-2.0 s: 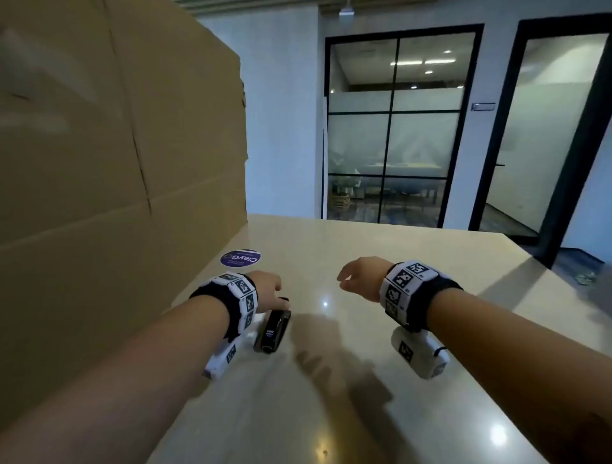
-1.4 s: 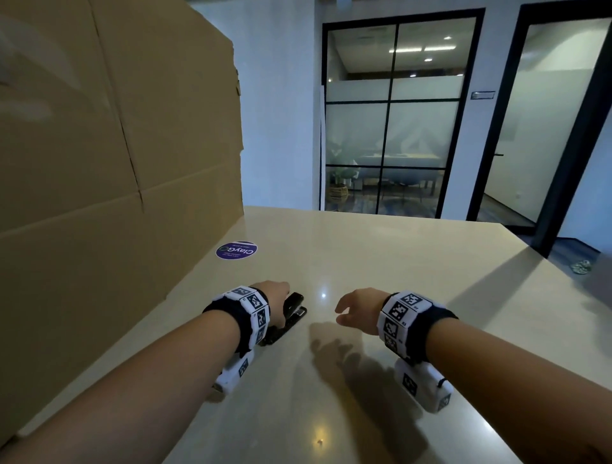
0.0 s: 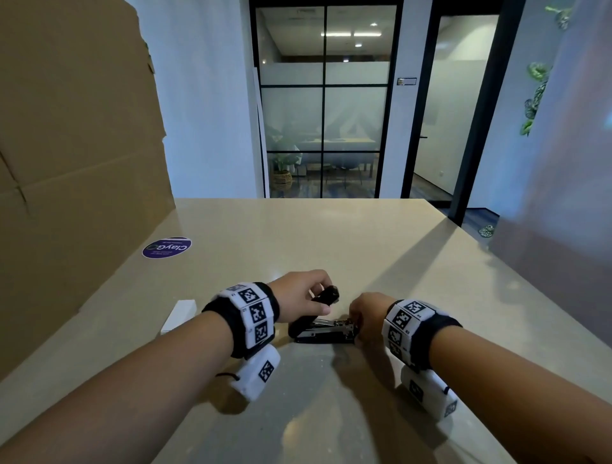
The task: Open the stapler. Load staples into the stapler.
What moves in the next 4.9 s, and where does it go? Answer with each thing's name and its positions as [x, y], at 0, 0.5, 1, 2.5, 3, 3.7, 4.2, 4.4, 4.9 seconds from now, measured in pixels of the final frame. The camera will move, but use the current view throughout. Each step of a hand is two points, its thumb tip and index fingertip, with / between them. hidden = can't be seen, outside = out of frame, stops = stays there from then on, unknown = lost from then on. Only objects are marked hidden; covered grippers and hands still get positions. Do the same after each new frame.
black stapler: [320, 328] [311, 330] [302, 333] [310, 333] stops
small white staple box: [179, 317] hidden hidden [294, 294] [317, 298] [319, 297] [318, 296] [319, 295] [313, 295]
left hand: [331, 308]/[332, 294] [275, 304]/[274, 291] [248, 343]/[247, 327] [286, 298]/[297, 287] [308, 305]/[320, 290] [320, 304]/[317, 301] [317, 302]/[320, 300] [319, 301]/[319, 298] [321, 302]/[317, 291]
right hand: [357, 344]/[356, 329] [358, 345]/[356, 327] [358, 343]/[356, 325] [357, 310]/[347, 303] [328, 294]/[322, 280] [323, 294]/[326, 288] [317, 287]/[323, 275] [316, 288]/[325, 279] [312, 290]/[310, 290]

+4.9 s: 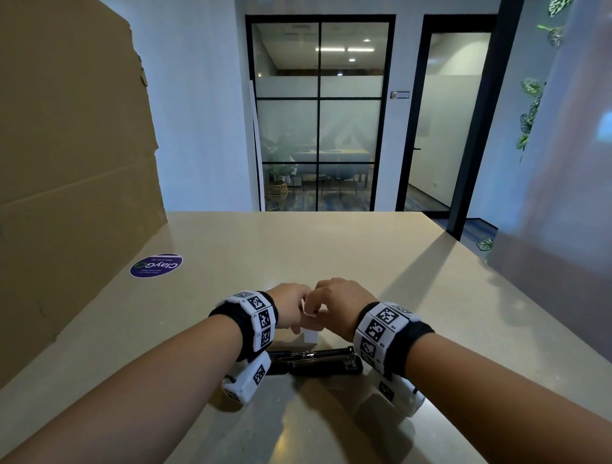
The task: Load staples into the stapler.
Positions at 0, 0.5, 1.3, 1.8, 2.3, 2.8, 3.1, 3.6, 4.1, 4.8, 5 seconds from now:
left hand: [319, 328]/[315, 316] [305, 295]/[303, 315] [304, 310]/[312, 300] [306, 312]/[315, 301] [305, 312]/[314, 302] [306, 312]/[313, 303] [308, 312]/[314, 305] [304, 314]/[313, 308] [308, 315]/[315, 307] [310, 312]/[314, 304] [310, 309]/[315, 301]
right hand: [310, 316]/[307, 316] [310, 312]/[315, 313] [323, 314]/[302, 312] [319, 312]/[306, 313] [317, 311]/[306, 315] [317, 317]/[305, 311] [316, 317]/[307, 312] [313, 312]/[313, 311] [311, 306]/[313, 308] [324, 274]/[321, 272] [348, 265]/[334, 266]

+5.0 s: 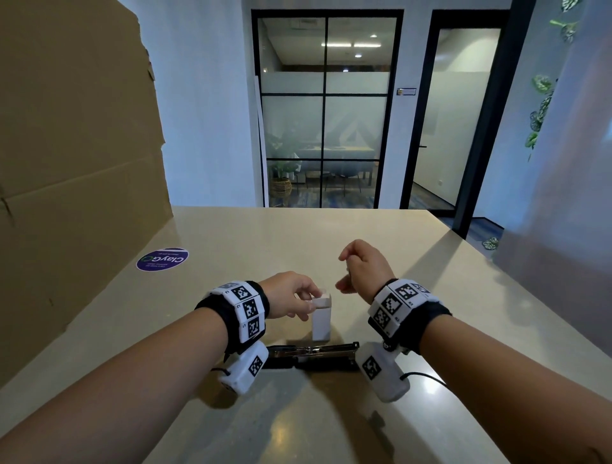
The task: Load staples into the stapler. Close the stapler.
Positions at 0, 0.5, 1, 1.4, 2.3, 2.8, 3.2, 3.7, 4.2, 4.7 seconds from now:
left hand: [316, 305]/[321, 296] [310, 297]/[321, 288] [323, 303]/[318, 286] [319, 312]/[324, 296] [318, 318]/[320, 303] [313, 319]/[316, 304] [303, 327]/[298, 309] [275, 369]/[282, 347] stops
right hand: [355, 261]/[341, 262] [319, 302]/[323, 302] [320, 304]/[329, 277] [318, 303]/[322, 297] [325, 302]/[320, 301] [326, 329]/[330, 309] [328, 317]/[322, 308] [325, 316]/[321, 313] [339, 301]/[326, 301] [328, 338]/[310, 319]

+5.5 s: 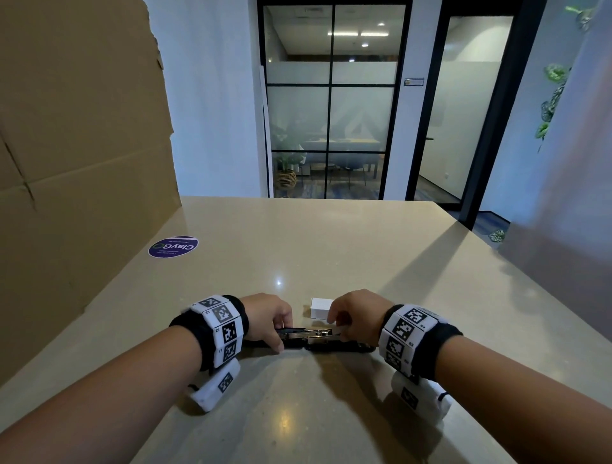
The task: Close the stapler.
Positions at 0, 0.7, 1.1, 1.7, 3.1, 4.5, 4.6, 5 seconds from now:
black stapler: [310, 341] [311, 340] [311, 338] [338, 335] [335, 337] [283, 333] [269, 332] [229, 325]
small white staple box: [325, 310] [325, 310] [325, 310] hidden [330, 309] [224, 321] [215, 321] [192, 320]
left hand: [285, 347]/[290, 329] [272, 350]/[277, 331] [261, 328]/[261, 315] [348, 330]/[351, 317] [310, 298]/[333, 303] [219, 327]/[223, 315] [208, 328]/[215, 314] [185, 327]/[194, 312]
right hand: [343, 332]/[329, 320] [361, 343]/[355, 329] [374, 343]/[366, 337] [372, 344]/[372, 336] [356, 340]/[344, 318] [307, 311]/[278, 311] [291, 307]/[264, 308] [247, 303]/[225, 303]

